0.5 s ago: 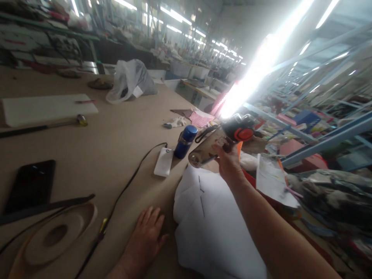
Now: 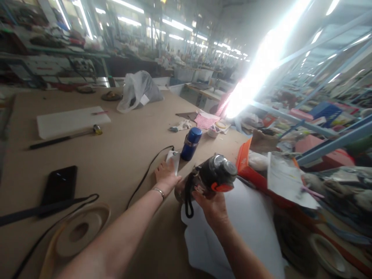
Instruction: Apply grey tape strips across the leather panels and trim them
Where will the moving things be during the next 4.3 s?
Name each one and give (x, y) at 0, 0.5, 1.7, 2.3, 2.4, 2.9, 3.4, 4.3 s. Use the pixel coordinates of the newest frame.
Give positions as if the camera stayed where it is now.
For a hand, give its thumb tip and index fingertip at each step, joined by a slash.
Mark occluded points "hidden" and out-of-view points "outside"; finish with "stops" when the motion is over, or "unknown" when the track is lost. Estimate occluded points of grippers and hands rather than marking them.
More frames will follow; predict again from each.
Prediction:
dark water bottle with red lid button: (205, 183) (194, 158) (191, 154) stops
white power bank: (173, 161) (159, 152) (241, 184) (281, 125) (277, 125) (233, 152) (231, 155) (236, 160)
long black cable: (137, 188) (125, 231) hidden (218, 175) (218, 174) (199, 174) (199, 177) (141, 267)
tape roll with loose yellow-backed strip: (79, 231) (79, 231) (79, 231) (79, 231) (79, 231) hidden hidden outside
left hand: (179, 168)/(173, 159) (163, 157)/(156, 149) (247, 232)/(251, 184) (189, 227)/(196, 210) (186, 226)/(193, 211) (173, 236)/(177, 220) (170, 238)/(174, 229) outside
right hand: (191, 189)/(197, 178) (186, 162)/(197, 154) (267, 223)/(243, 190) (279, 123)/(277, 119) (275, 124)/(274, 120) (234, 148)/(236, 147) (233, 146)/(233, 147) (174, 236)/(168, 239)

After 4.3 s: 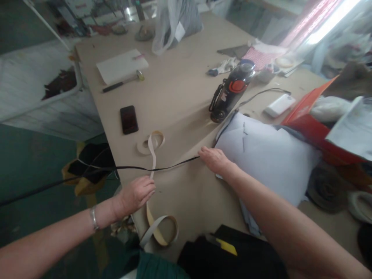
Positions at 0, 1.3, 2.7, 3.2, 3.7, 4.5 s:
long black cable: (186, 161) outside stops
small yellow-handled blade: (223, 245) (215, 234) hidden hidden hidden hidden
left hand: (153, 189)/(155, 190) (161, 205)/(162, 188) unknown
right hand: (206, 154)/(202, 156) (219, 234)/(218, 230) unknown

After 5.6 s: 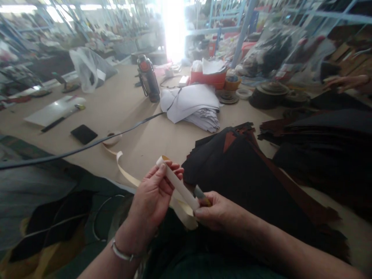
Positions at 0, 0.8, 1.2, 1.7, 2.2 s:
tape roll with loose yellow-backed strip: (171, 180) (172, 174) (165, 176) (158, 182) (156, 191)
small yellow-handled blade: (202, 197) (211, 177) (205, 174) (183, 207) (212, 235)
left hand: (166, 163)/(169, 165) (172, 201)/(172, 208) (177, 207)/(173, 214) (166, 206)/(165, 206) (195, 250)/(198, 258)
right hand: (192, 217)/(195, 216) (201, 188)/(207, 188) (196, 183)/(196, 176) (172, 227)/(176, 229) (209, 251)/(220, 258)

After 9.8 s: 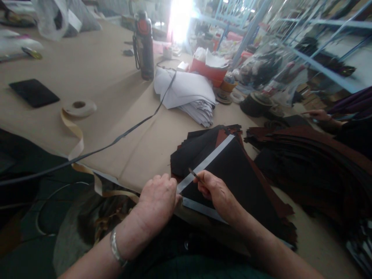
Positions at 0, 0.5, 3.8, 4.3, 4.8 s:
tape roll with loose yellow-backed strip: (87, 170) (80, 165) hidden hidden (169, 163)
small yellow-handled blade: (194, 175) (187, 182) (259, 166) outside hidden
black leather panel with grey tape: (232, 178) (232, 178) (238, 187) outside outside
right hand: (200, 175)/(196, 187) (190, 191)/(182, 183) (248, 169)/(248, 169) outside (335, 199)/(328, 193)

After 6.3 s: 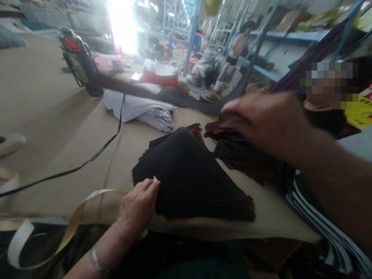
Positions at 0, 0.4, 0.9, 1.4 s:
tape roll with loose yellow-backed strip: (76, 213) (55, 254) (68, 235) (186, 211)
small yellow-handled blade: hidden hidden (189, 193) (201, 197)
left hand: (154, 189)/(160, 185) (150, 232)/(156, 216) (166, 226)/(169, 205) (193, 216)/(190, 203)

